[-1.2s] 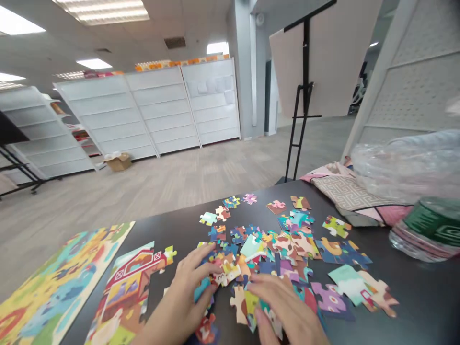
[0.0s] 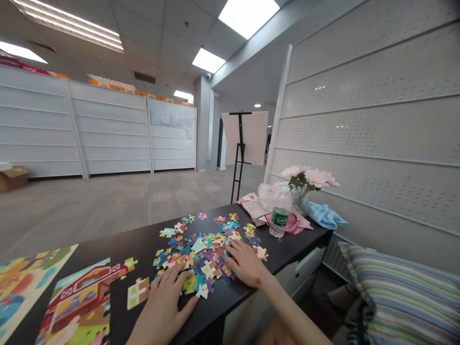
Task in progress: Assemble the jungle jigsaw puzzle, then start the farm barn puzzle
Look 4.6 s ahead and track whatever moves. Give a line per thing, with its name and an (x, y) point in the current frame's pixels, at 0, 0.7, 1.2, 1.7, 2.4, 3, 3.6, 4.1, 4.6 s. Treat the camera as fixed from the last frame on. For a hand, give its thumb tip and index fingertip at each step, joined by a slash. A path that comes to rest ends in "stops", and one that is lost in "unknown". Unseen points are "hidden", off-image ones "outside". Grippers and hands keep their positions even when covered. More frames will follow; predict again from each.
orange and yellow patterned puzzle piece: hidden hidden (252, 238) (248, 250) hidden hidden hidden hidden hidden
right hand: (226, 259)/(224, 247) (234, 249)/(232, 243) (258, 231)/(251, 229) (246, 239)/(244, 233) (224, 271)/(219, 248) (229, 264)/(229, 262) (232, 254)/(229, 253) (215, 270)/(212, 249) (235, 245)/(232, 242)

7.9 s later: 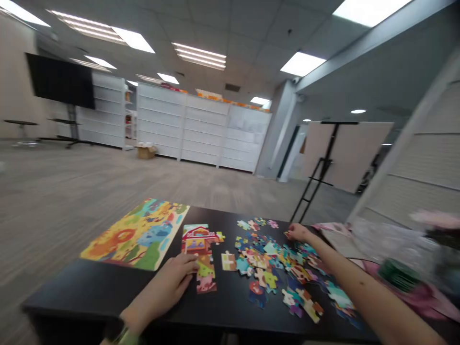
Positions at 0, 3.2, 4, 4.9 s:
left hand: (192, 274)/(204, 272) (203, 285)/(207, 265) (203, 290)/(211, 284) (210, 330)/(210, 287)

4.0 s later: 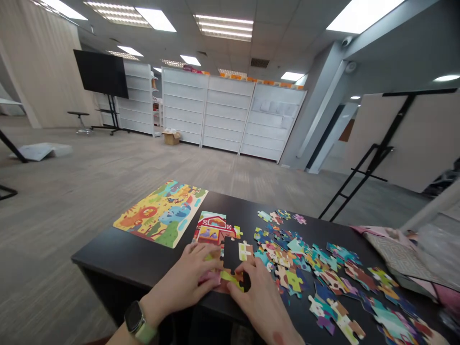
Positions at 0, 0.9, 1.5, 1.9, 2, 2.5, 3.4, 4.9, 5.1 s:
brown puzzle piece with lime stripe: (231, 279) (240, 290) stops
lime green and cream puzzle piece: hidden (289, 279) (289, 279) (289, 279) (289, 279) (291, 285) (298, 283) (237, 255) (236, 252)
left hand: (216, 281)/(224, 275) (221, 324)/(223, 279) (219, 321)/(222, 274) (220, 310)/(225, 269) (221, 291)/(225, 261) (217, 281)/(225, 252) (219, 274)/(227, 253) (220, 277)/(234, 252) (220, 275)/(233, 250)
right hand: (234, 281)/(235, 279) (324, 305)/(314, 295) (329, 309)/(326, 275) (321, 304)/(314, 271) (310, 299)/(302, 271) (296, 294)/(294, 274) (309, 287)/(318, 302) (249, 255)/(241, 251) (247, 257)/(239, 251)

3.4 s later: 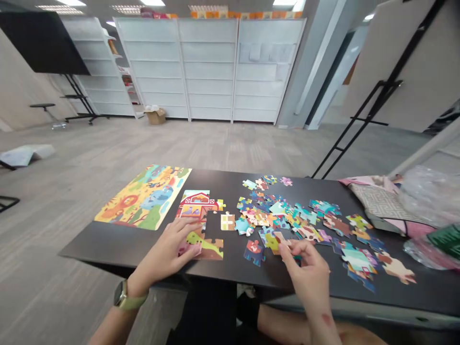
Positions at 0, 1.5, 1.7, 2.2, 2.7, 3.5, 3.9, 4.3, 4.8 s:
lime green and cream puzzle piece: (274, 241) (217, 227) (216, 224) (216, 225) (221, 229) (217, 236) (220, 234) (219, 237) (225, 234)
left hand: (197, 247)/(204, 227) (199, 249)/(210, 226) (199, 247)/(209, 225) (196, 242)/(204, 221) (193, 249)/(202, 227) (201, 248)/(210, 244) (200, 247)/(211, 229) (202, 248)/(211, 246) (199, 247)/(208, 235)
right hand: (280, 245)/(289, 255) (225, 227)/(220, 223) (224, 228)/(218, 223) (227, 229)/(222, 217) (228, 229)/(225, 224) (222, 235)/(218, 225) (228, 230)/(229, 219) (225, 233)/(220, 221) (232, 230)/(225, 224)

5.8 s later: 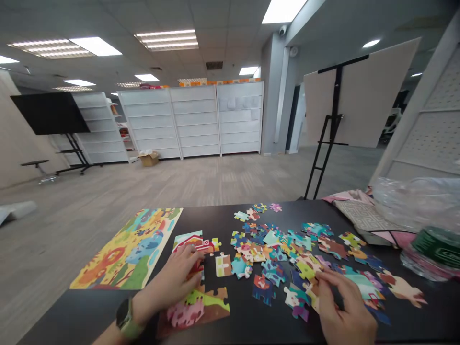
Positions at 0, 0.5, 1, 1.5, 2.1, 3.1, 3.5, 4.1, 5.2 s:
green and brown puzzle piece with white fence: (224, 265) (224, 265) (223, 267) (221, 266) (230, 267) (235, 291) (234, 290) (234, 293) (240, 291)
left hand: (200, 271)/(207, 260) (214, 250)/(218, 236) (218, 271)/(231, 256) (217, 274)/(229, 252) (227, 260)/(224, 256) (217, 286)/(223, 282) (218, 286)/(221, 284) (223, 289)/(220, 291) (230, 293)/(236, 289)
right hand: (320, 279)/(317, 275) (319, 280)/(316, 280) (312, 279)/(312, 278) (310, 279)/(309, 279) (247, 279)/(233, 265) (239, 289)/(234, 278) (234, 285)/(236, 283) (294, 283)/(285, 281) (298, 282)/(290, 281)

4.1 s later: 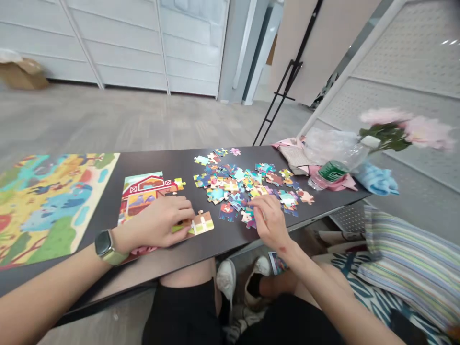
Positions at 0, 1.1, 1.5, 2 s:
green and brown puzzle piece with white fence: (203, 223) (208, 221) (204, 210) (210, 203)
left hand: (191, 223)/(188, 225) (199, 225)/(204, 220) (195, 219)/(207, 212) (200, 208)/(208, 196)
right hand: (255, 205)/(247, 206) (256, 204)/(250, 204) (271, 209)/(262, 200) (254, 202)/(248, 198)

